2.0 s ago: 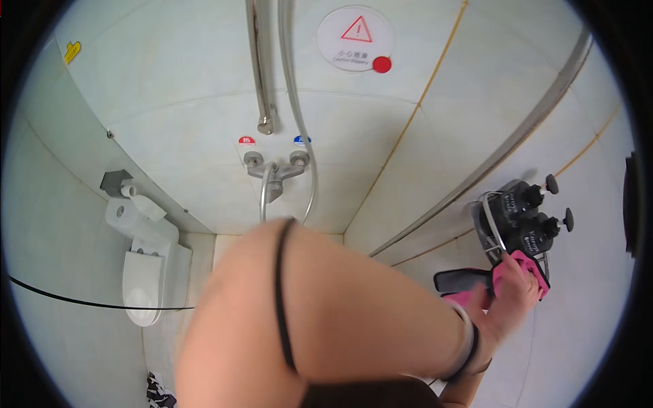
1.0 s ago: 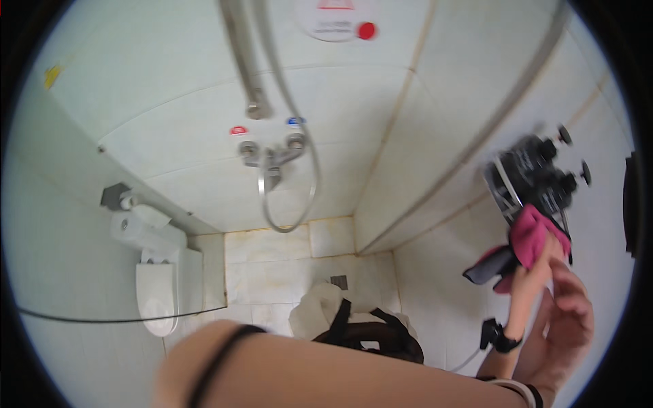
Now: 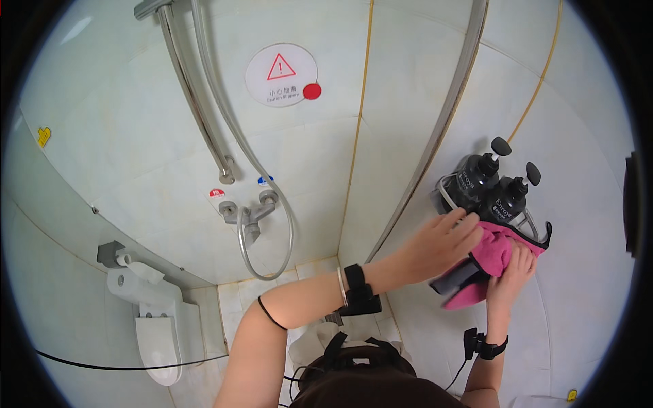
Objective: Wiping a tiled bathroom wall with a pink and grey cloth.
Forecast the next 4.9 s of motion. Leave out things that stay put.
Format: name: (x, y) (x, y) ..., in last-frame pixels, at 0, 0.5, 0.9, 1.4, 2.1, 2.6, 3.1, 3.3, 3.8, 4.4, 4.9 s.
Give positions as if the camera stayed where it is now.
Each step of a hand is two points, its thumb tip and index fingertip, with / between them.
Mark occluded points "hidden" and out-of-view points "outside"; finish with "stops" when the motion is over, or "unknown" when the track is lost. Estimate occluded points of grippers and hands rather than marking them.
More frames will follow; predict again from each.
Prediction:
pink and grey cloth: (490, 255) (479, 246) (468, 228) (500, 251) (455, 226) (488, 247) (497, 252) (467, 239) (443, 227) (485, 251) (457, 236)
left hand: (461, 249)/(477, 229) (452, 251)/(477, 228) (429, 228)/(447, 209) (485, 275)/(503, 244) (434, 210)/(451, 198) (470, 259)/(489, 243) (488, 266)/(506, 251) (457, 243)/(471, 228) (435, 219)/(446, 201) (480, 261)/(494, 247) (447, 238)/(456, 222)
right hand: (501, 265)/(512, 238) (479, 262)/(496, 230) (439, 240)/(464, 208) (481, 280)/(505, 245) (476, 244)/(482, 226) (496, 257)/(504, 243) (490, 270)/(515, 249) (458, 259)/(481, 237) (437, 244)/(453, 219) (484, 267)/(495, 257) (455, 249)/(470, 227)

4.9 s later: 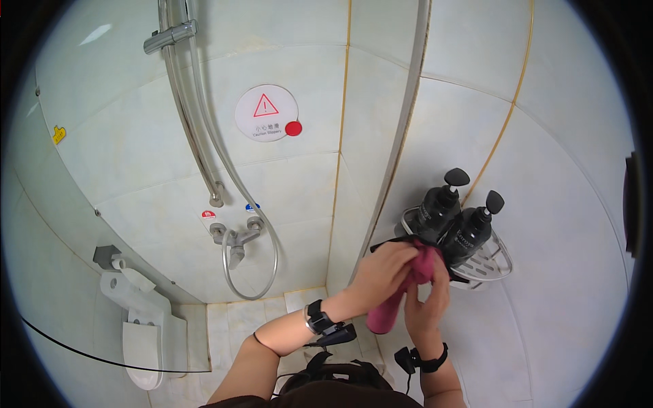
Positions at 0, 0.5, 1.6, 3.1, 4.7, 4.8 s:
pink and grey cloth: (417, 267) (359, 142) (372, 190) (371, 112) (356, 187) (354, 194)
left hand: (408, 268)/(415, 253) (342, 134)/(337, 117) (372, 191)/(375, 170) (375, 129)/(377, 122) (362, 188)/(364, 176) (362, 195)/(364, 182)
right hand: (417, 280)/(430, 259) (366, 205)/(386, 169) (375, 201)/(408, 178) (384, 195)/(412, 181) (385, 186)/(418, 176) (385, 186)/(417, 176)

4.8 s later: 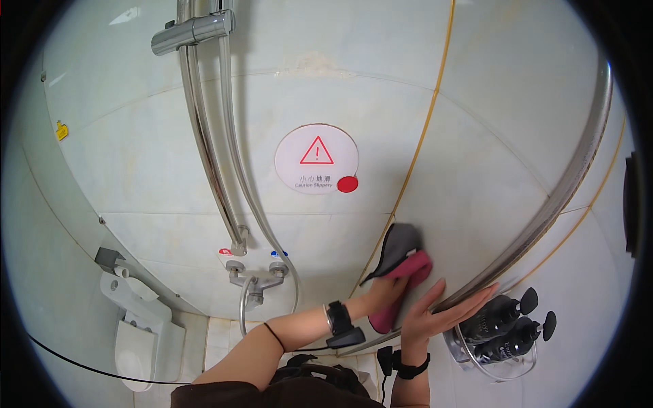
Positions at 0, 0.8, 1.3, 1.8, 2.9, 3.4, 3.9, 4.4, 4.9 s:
pink and grey cloth: (402, 267) (400, 280) (400, 268) (434, 187) (392, 289) (380, 295) (423, 236) (461, 209) (395, 267)
left hand: (410, 269)/(416, 255) (404, 281)/(412, 272) (401, 281)/(405, 267) (436, 198)/(440, 184) (396, 290)/(405, 278) (388, 295)/(394, 282) (427, 258)/(432, 240) (459, 231)/(463, 210) (400, 271)/(410, 260)

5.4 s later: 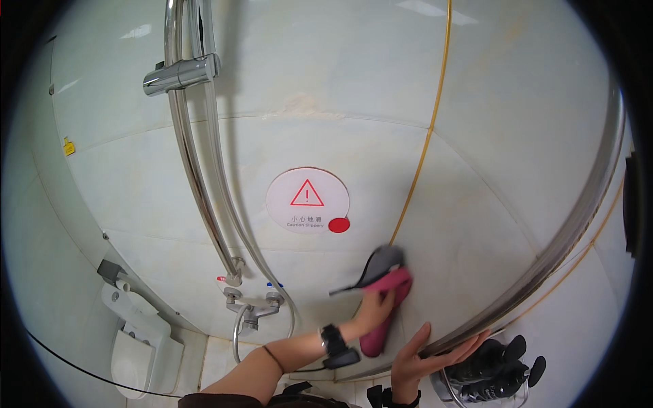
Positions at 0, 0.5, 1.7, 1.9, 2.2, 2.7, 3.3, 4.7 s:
pink and grey cloth: (386, 284) (409, 301) (406, 311) (381, 296) (387, 331) (383, 319) (400, 282) (382, 287)
left hand: (391, 290)/(396, 278) (416, 310)/(424, 295) (406, 324)/(414, 312) (389, 305)/(394, 296) (393, 336)/(399, 327) (390, 325)/(397, 318) (405, 295)/(413, 283) (388, 294)/(390, 284)

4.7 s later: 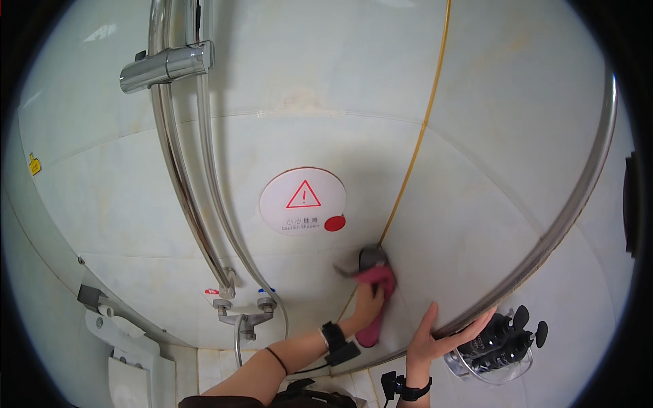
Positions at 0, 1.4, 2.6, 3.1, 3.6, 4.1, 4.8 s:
pink and grey cloth: (375, 279) (363, 304) (395, 292) (432, 265) (420, 282) (376, 268) (370, 311)
left hand: (382, 285)/(383, 275) (370, 306)/(370, 298) (400, 304)/(404, 294) (421, 292)/(427, 275) (424, 296)/(434, 279) (382, 276)/(384, 266) (377, 314)/(376, 305)

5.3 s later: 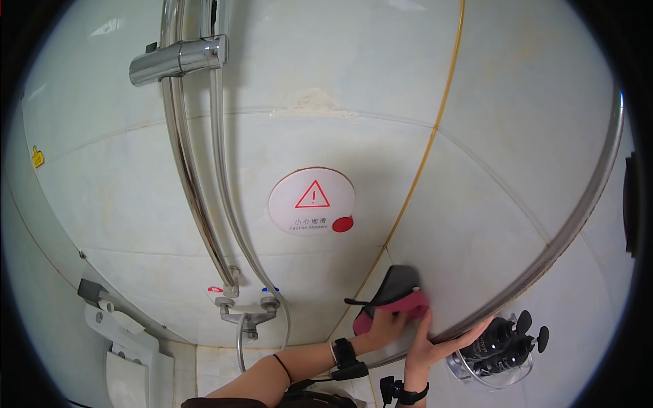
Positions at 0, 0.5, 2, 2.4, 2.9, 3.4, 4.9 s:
pink and grey cloth: (398, 297) (400, 299) (391, 292) (393, 321) (376, 321) (399, 259) (348, 225)
left hand: (405, 309)/(408, 298) (407, 310)/(410, 303) (397, 300)/(396, 287) (397, 329)/(400, 322) (378, 326)/(382, 318) (404, 269)/(404, 255) (366, 221)/(366, 212)

